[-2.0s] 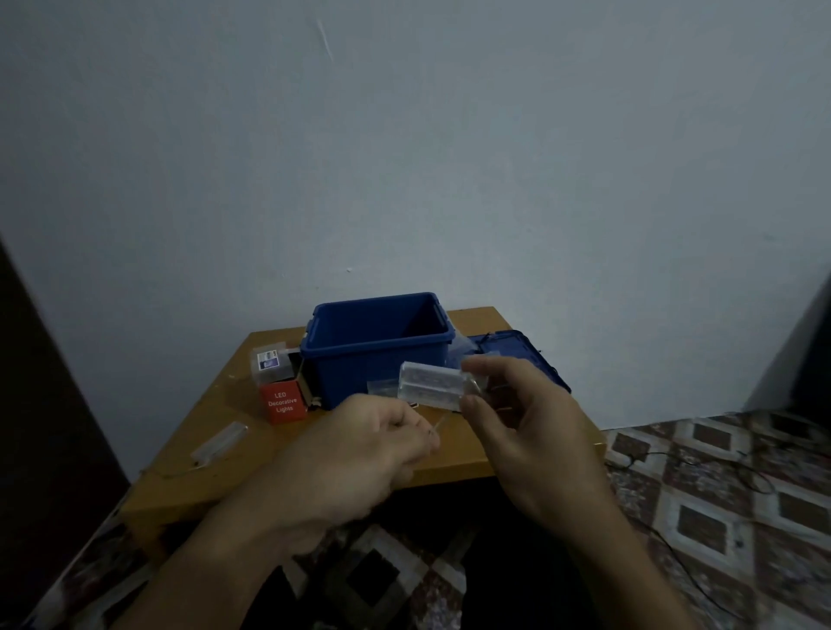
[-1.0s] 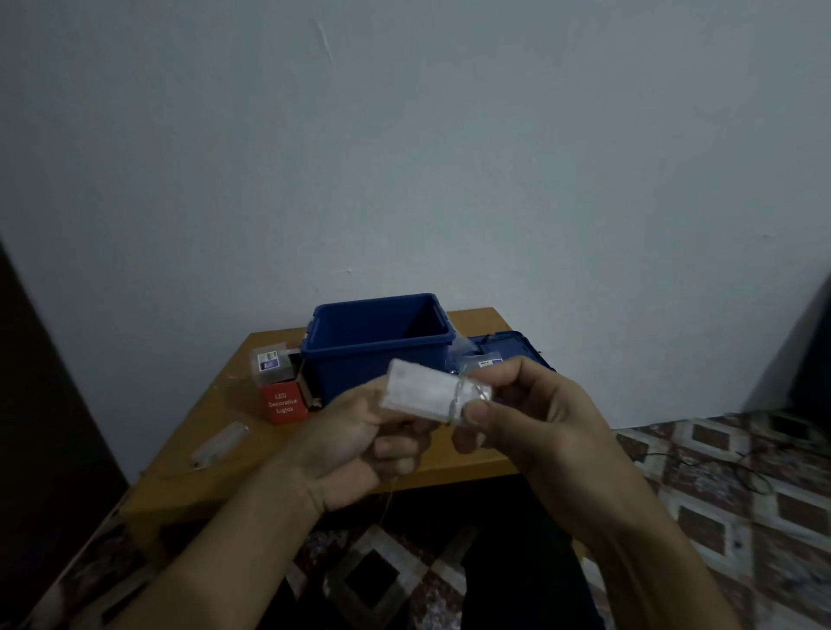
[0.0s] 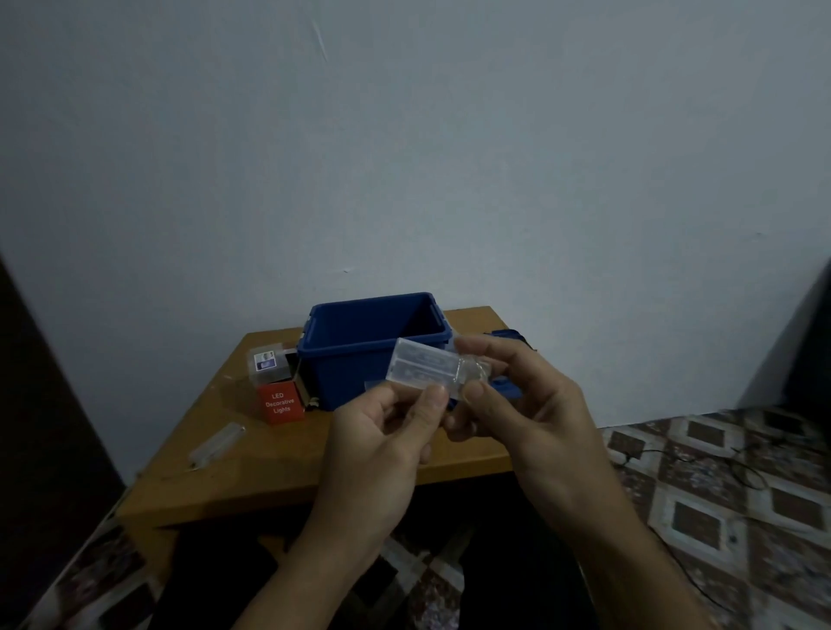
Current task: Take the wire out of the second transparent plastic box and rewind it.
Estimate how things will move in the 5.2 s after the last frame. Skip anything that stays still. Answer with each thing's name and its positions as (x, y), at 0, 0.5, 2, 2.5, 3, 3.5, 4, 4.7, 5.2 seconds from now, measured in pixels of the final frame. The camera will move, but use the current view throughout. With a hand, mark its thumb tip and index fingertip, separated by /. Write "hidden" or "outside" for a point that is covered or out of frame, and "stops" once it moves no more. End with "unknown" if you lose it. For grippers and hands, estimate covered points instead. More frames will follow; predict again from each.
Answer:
clear plastic battery box with light wire: (436, 372) (437, 377) (441, 369) (444, 371) (441, 377) (446, 373) (460, 368) (434, 412) (446, 362)
left hand: (440, 386)/(452, 396) (440, 387)/(446, 428) (441, 386)/(445, 392) (433, 378)/(433, 441) (440, 386)/(448, 424) (424, 411)/(453, 412) (445, 418)/(442, 445) (448, 376)/(443, 380) (442, 393)/(461, 388)
right hand: (466, 384)/(453, 350) (467, 389)/(456, 352) (470, 388)/(462, 352) (468, 393)/(456, 353) (469, 394)/(456, 359) (473, 387)/(476, 366) (485, 384)/(488, 363) (472, 427)/(465, 399) (469, 385)/(476, 359)

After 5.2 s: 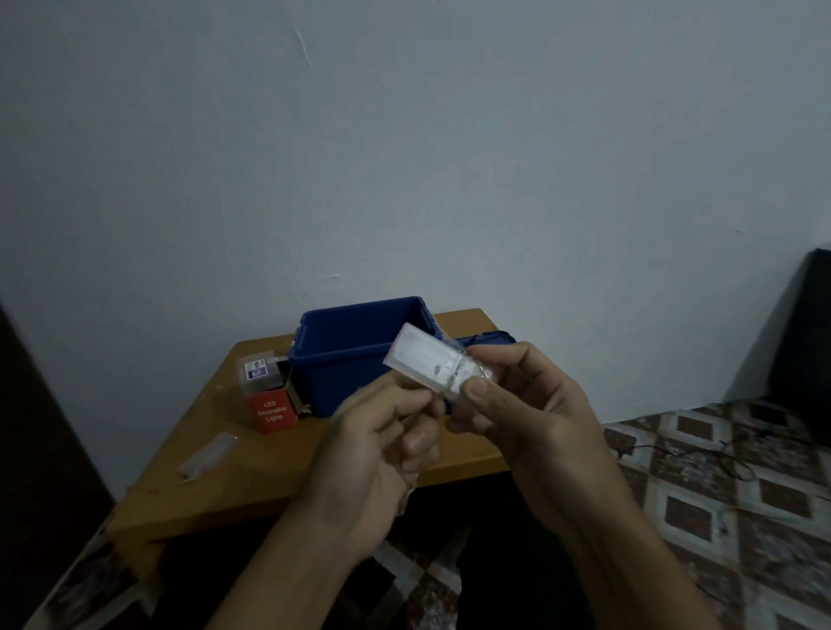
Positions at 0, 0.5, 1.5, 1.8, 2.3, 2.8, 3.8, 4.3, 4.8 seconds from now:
clear plastic battery box with light wire: (435, 365) (435, 369) (442, 373) (459, 372) (420, 430) (420, 410) (415, 399) (422, 427) (416, 442)
left hand: (431, 395)/(450, 390) (430, 377)/(443, 424) (425, 403)/(449, 413) (427, 412)/(436, 436) (428, 381)/(428, 398) (422, 394)/(422, 387) (404, 394)/(424, 398) (412, 417)/(426, 418) (404, 428)/(421, 425)
right hand: (457, 386)/(464, 361) (459, 390)/(446, 352) (470, 387)/(468, 350) (484, 385)/(482, 355) (448, 434)/(437, 416) (459, 426)/(436, 406) (443, 389)/(431, 382) (439, 411)/(416, 413) (421, 423)/(411, 441)

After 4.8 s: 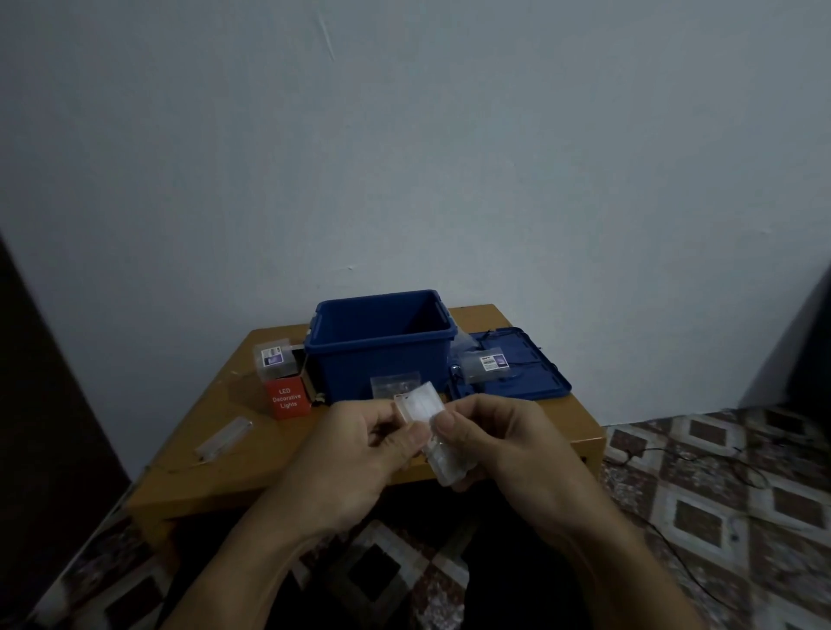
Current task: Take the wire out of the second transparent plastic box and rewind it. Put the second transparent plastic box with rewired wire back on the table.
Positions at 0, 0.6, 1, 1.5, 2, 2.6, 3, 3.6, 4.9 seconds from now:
clear plastic battery box with light wire: (435, 433) (342, 446) (290, 396) (267, 368) (270, 359) (367, 404) (405, 409) (386, 370) (363, 411)
small clear plastic bag with label: (274, 359) (274, 359) (274, 359) (274, 359) (257, 339) (340, 409) (379, 418) (380, 420) (371, 419)
left hand: (424, 419)/(440, 416) (340, 421)/(339, 454) (250, 342)/(253, 362) (278, 306)/(279, 335) (257, 310)/(263, 322) (325, 409)/(323, 386) (360, 419)/(366, 391) (361, 429)/(366, 394) (358, 418)/(358, 394)
right hand: (441, 414)/(430, 432) (348, 430)/(336, 453) (294, 390)/(283, 401) (272, 362)/(264, 375) (275, 353)/(269, 364) (370, 393)/(366, 407) (408, 400)/(404, 409) (391, 367)/(392, 366) (372, 409)/(368, 401)

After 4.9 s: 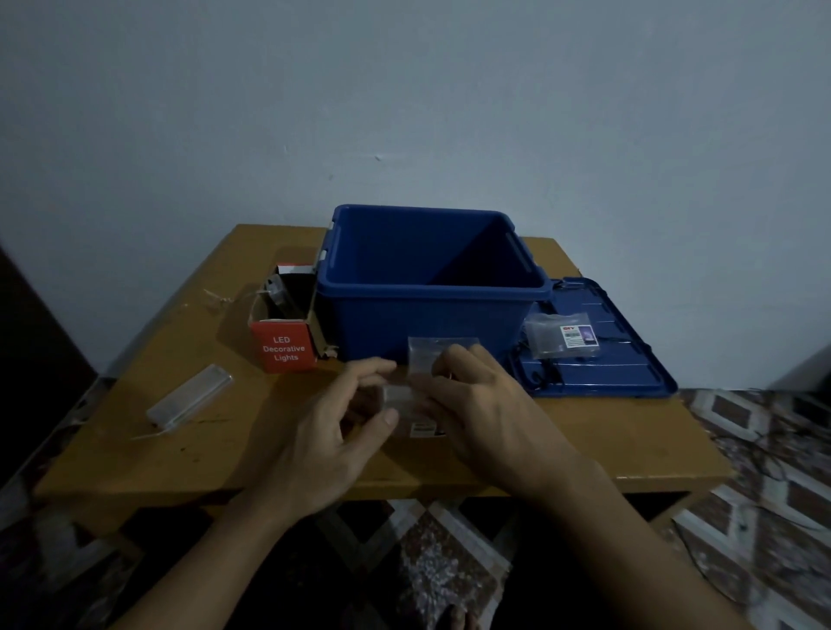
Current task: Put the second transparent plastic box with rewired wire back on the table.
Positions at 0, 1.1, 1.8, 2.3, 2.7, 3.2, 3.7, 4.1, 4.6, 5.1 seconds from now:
clear plastic battery box with light wire: (403, 397) (419, 412) (410, 411) (408, 414) (411, 415) (392, 407) (374, 364) stops
small clear plastic bag with label: (413, 410) (418, 404) (410, 405) (408, 409) (411, 411) (393, 403) (367, 362) (383, 360) stops
clear plastic battery box with light wire: (190, 396) (190, 396) (190, 396) (190, 396) (190, 396) (190, 396) (190, 396) (190, 396) (190, 396) (165, 412)
left hand: (395, 410)/(397, 369) (392, 406)/(405, 392) (375, 381)/(388, 377) (380, 395)/(390, 390) (389, 385)/(398, 394) (360, 377)/(354, 392) (333, 372)/(334, 356) (354, 381)/(355, 352) (316, 376)/(325, 361) (138, 420)/(145, 402)
right hand: (419, 400)/(409, 380) (454, 389)/(452, 391) (446, 384)/(438, 381) (441, 390)/(437, 389) (436, 387)/(436, 393) (428, 383)/(432, 398) (395, 392)/(395, 352) (406, 396)/(411, 360) (382, 397)/(376, 385) (144, 437)/(154, 389)

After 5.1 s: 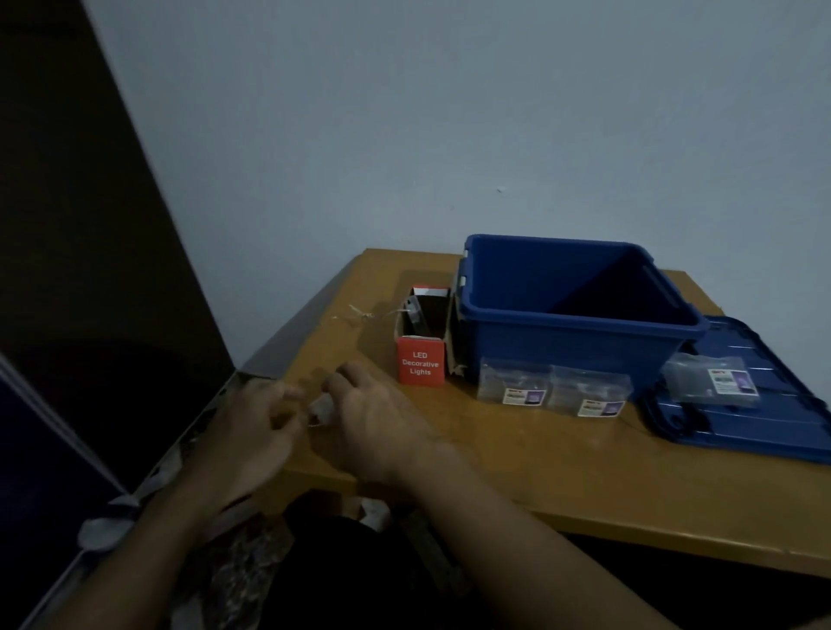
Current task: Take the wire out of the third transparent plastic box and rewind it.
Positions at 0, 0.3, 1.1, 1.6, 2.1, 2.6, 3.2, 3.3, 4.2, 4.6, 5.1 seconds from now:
clear plastic battery box with light wire: (322, 408) (313, 417) (435, 411) (809, 554) outside outside outside outside outside outside outside
left hand: (305, 411)/(308, 397) (308, 431)/(304, 428) (423, 421)/(404, 443) outside/(706, 588) outside outside outside outside unknown
right hand: (315, 427)/(320, 387) (307, 434)/(313, 400) (417, 427)/(421, 411) outside unknown

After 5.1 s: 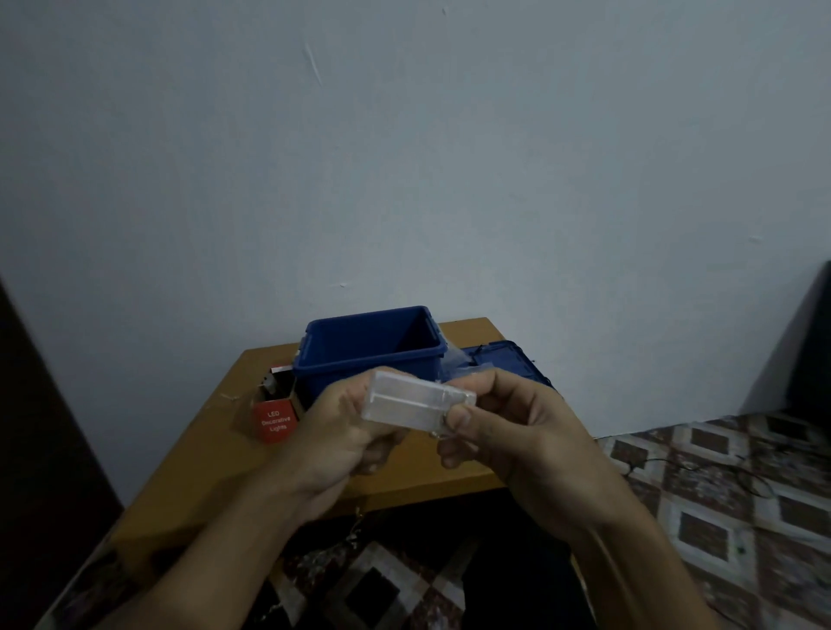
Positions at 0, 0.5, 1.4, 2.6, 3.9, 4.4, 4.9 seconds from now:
clear plastic battery box with light wire: (418, 404) (428, 378) (432, 386) (427, 429) (436, 386) (442, 378) (459, 371)
left hand: (425, 405)/(430, 409) (420, 393)/(433, 388) (426, 396)/(447, 402) (435, 359)/(431, 370) (430, 394)/(433, 447) (425, 405)/(446, 416) (425, 425)/(437, 449)
right hand: (447, 421)/(440, 406) (457, 396)/(451, 376) (454, 404)/(448, 363) (461, 436)/(455, 419) (458, 402)/(445, 371) (466, 395)/(455, 361) (479, 387)/(470, 354)

